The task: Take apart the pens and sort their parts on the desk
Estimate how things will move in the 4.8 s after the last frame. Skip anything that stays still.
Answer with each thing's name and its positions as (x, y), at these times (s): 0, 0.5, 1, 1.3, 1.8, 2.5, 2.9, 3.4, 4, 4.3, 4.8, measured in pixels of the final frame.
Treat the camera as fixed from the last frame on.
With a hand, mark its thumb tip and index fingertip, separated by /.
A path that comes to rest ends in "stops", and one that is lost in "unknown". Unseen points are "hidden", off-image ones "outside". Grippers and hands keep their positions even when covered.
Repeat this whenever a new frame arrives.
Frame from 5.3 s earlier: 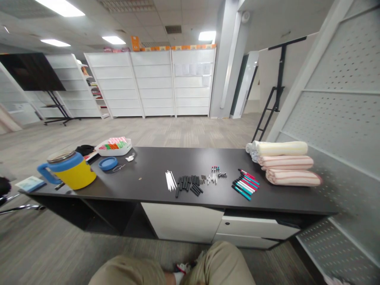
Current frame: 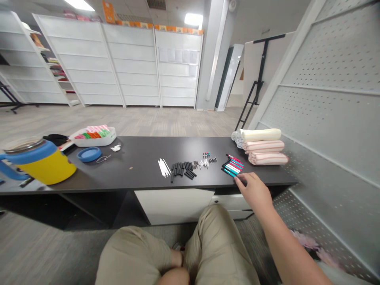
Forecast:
teal pen barrel with black grip: (232, 175) (214, 177) (165, 198) (149, 164) (152, 160) (152, 161) (152, 161) (151, 162) (150, 161) (150, 162) (147, 159)
right hand: (237, 178)/(239, 178) (220, 185)/(221, 185) (173, 206)/(170, 202) (201, 162)/(199, 168) (209, 157)/(206, 165) (207, 159)/(204, 167) stops

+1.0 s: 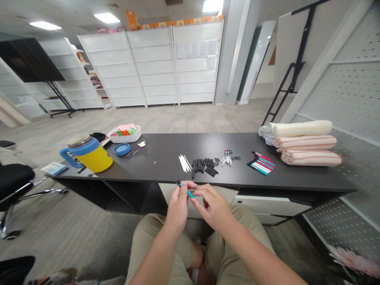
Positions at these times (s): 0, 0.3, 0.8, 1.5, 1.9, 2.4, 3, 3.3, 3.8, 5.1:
teal pen barrel with black grip: (187, 192) (172, 158) (174, 155) (174, 156) (173, 156) (172, 157) (171, 156) (172, 157) (169, 154) (155, 150)
white pen refill: hidden hidden hidden hidden hidden (175, 167) hidden hidden hidden (163, 151)
left hand: (184, 183)/(192, 187) (176, 158)/(179, 160) (179, 155)/(177, 157) (179, 156)/(174, 156) (179, 156)/(173, 157) (176, 157)/(173, 159) (173, 157)/(171, 158) (173, 158)/(171, 158) (171, 154)/(170, 156) (163, 146)/(161, 152)
right hand: (195, 200)/(193, 196) (224, 159)/(222, 165) (233, 154)/(229, 162) (230, 155)/(227, 164) (229, 155)/(227, 164) (229, 155)/(227, 164) (229, 156)/(227, 164) (229, 156)/(227, 164) (229, 156)/(227, 164) (163, 156)/(162, 162)

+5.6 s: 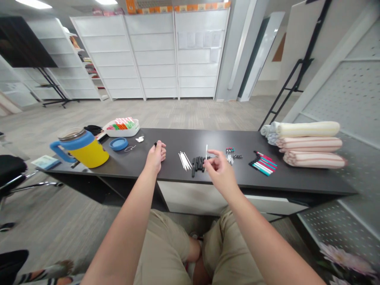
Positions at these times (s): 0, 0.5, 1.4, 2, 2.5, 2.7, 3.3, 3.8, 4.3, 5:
teal pen barrel with black grip: (156, 145) (159, 145) (159, 146) (159, 146) (159, 146) (159, 145) (159, 146) (159, 145) (162, 148) (199, 170)
white pen refill: (207, 153) (222, 153) (246, 152) (245, 151) (236, 150) (236, 150) (234, 150) (231, 152) (230, 152) (219, 158)
left hand: (161, 140)/(164, 146) (165, 141)/(166, 148) (166, 141)/(166, 148) (166, 141)/(167, 148) (166, 141)/(166, 148) (166, 141)/(166, 148) (166, 141)/(166, 148) (166, 141)/(166, 148) (173, 144)/(171, 150) (211, 172)/(208, 174)
right hand: (206, 162)/(208, 153) (249, 163)/(248, 160) (233, 161)/(239, 162) (234, 160)/(239, 160) (229, 160)/(235, 162) (228, 160)/(233, 162) (227, 161)/(232, 163) (226, 165)/(229, 164) (224, 165)/(230, 167) (214, 174)/(217, 180)

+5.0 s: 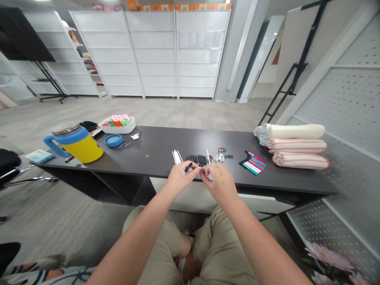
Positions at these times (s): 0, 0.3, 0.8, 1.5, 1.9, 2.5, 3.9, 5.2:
teal pen barrel with black grip: (189, 167) (184, 169) (187, 178) (186, 190) (182, 190) hidden (183, 197) (167, 154)
white pen refill: (208, 157) (211, 161) (208, 168) (203, 178) (193, 196) (193, 211) (193, 206) (179, 154)
left hand: (200, 170)/(198, 172) (192, 165)/(196, 171) (179, 168)/(186, 171) (182, 182)/(188, 183) (179, 181)/(184, 185) (181, 184)/(187, 190) (178, 185)/(183, 194) (166, 148)/(168, 152)
right hand: (203, 172)/(205, 177) (202, 176)/(206, 181) (199, 188)/(202, 194) (189, 200)/(193, 199) (196, 219)/(185, 207) (187, 210)/(181, 196) (193, 207)/(189, 207) (214, 165)/(212, 160)

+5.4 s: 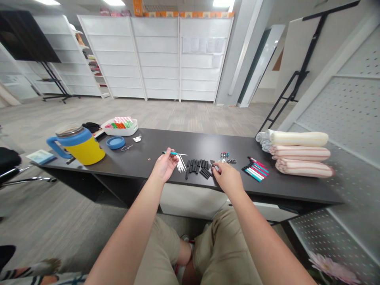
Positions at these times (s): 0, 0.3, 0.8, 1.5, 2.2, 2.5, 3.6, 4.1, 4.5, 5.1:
teal pen barrel with black grip: (172, 154) (174, 155) (174, 155) (175, 156) (177, 155) (177, 155) (182, 159) (186, 163) (189, 166) (190, 165)
white pen refill: (181, 154) (182, 157) (183, 158) (186, 160) (188, 161) (188, 161) (193, 164) hidden hidden hidden
small metal pen tip: hidden hidden (213, 168) (199, 163) stops
left hand: (171, 147)/(172, 151) (173, 149)/(174, 152) (174, 148)/(175, 152) (177, 150)/(177, 154) (179, 150)/(178, 154) (179, 150)/(179, 154) (187, 158)/(185, 158) (190, 165)/(185, 163) (193, 168)/(190, 166) (193, 167)/(192, 165)
right hand: (215, 168)/(214, 165) (215, 168)/(214, 166) (215, 169)/(215, 170) (200, 166)/(200, 166) (198, 168)/(197, 167) (198, 168)/(197, 167) (197, 168)/(196, 166) (200, 165)/(200, 164) (199, 167)/(199, 164) (200, 164)/(198, 166)

